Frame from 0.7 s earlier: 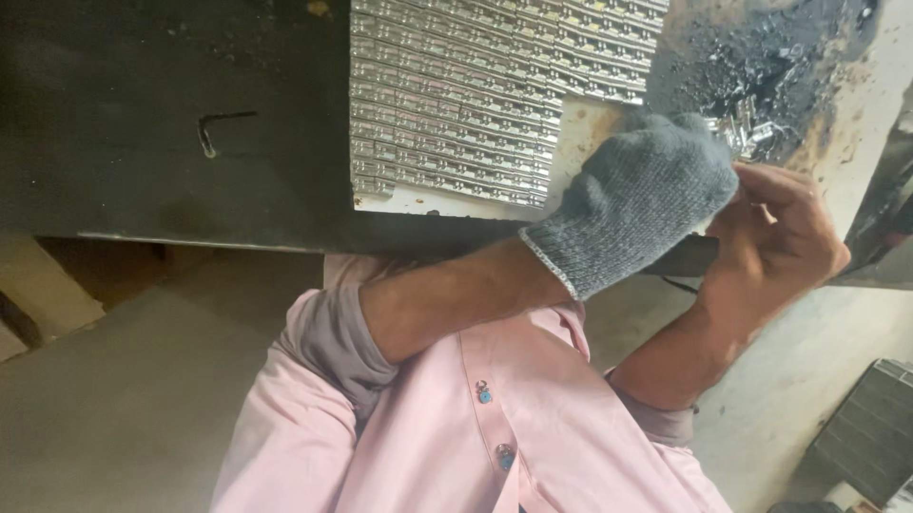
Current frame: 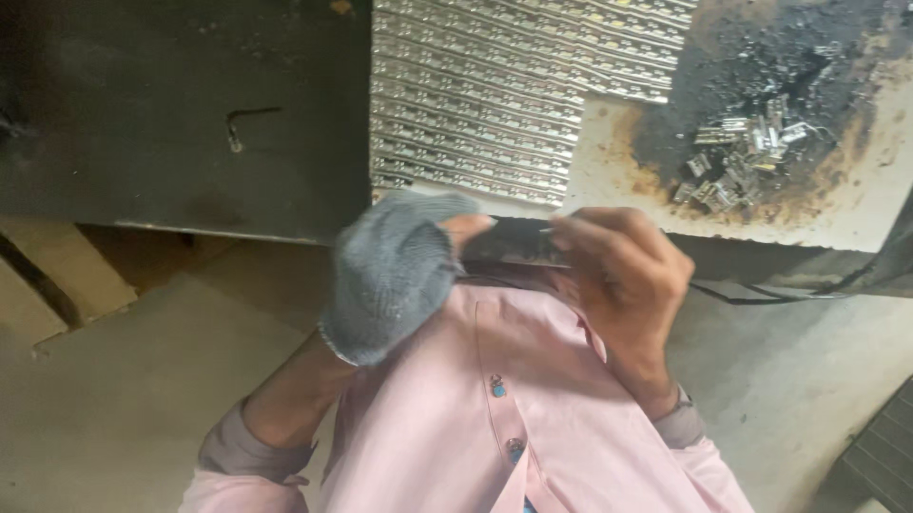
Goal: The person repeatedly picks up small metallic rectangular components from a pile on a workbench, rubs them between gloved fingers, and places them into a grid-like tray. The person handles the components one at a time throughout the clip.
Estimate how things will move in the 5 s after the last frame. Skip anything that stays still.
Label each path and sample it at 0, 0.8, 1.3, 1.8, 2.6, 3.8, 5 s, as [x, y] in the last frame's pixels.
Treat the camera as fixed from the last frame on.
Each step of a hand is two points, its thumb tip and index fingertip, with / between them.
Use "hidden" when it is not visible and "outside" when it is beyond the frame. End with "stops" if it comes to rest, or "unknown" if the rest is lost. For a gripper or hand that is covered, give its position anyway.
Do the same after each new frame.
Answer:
small rectangular metal component: [552, 232] [434, 197] stops
small rectangular metal component: hidden hidden [688, 201] [605, 203] [474, 205] stops
small rectangular metal component: hidden hidden hidden hidden hidden [705, 197] [508, 211]
left hand: [471, 233]/[491, 211] [419, 205]/[423, 170] [563, 300]/[595, 248] [676, 215]/[692, 199] [462, 243]/[468, 198] [678, 230]/[658, 222] [482, 247]/[501, 202]
right hand: [576, 238]/[568, 221] [471, 223]/[449, 190] [684, 220]/[698, 195] [678, 232]/[698, 225] [515, 223]/[502, 202] [721, 223]/[740, 203] [537, 231]/[522, 212]

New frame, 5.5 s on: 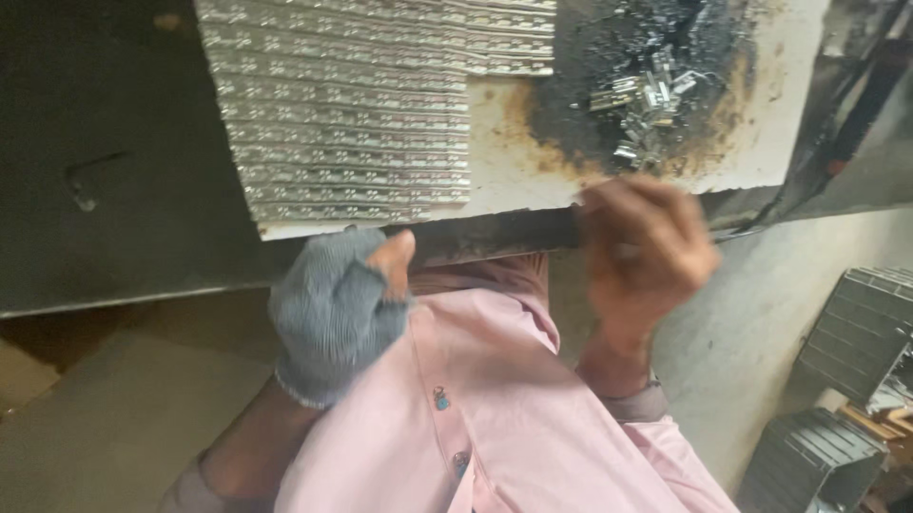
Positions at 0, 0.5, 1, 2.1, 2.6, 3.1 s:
small rectangular metal component: hidden [647, 144] [530, 141] [497, 96] [480, 90] [480, 90]
left hand: [403, 271]/[406, 230] [606, 99]/[607, 91] [488, 179]/[488, 162] [498, 105]/[481, 61] [622, 122]/[612, 116] [589, 148]/[581, 136]
right hand: [580, 188]/[595, 178] [665, 169]/[671, 148] [550, 152]/[551, 133] [513, 107]/[524, 57] [645, 146]/[654, 127] [640, 144]/[645, 132]

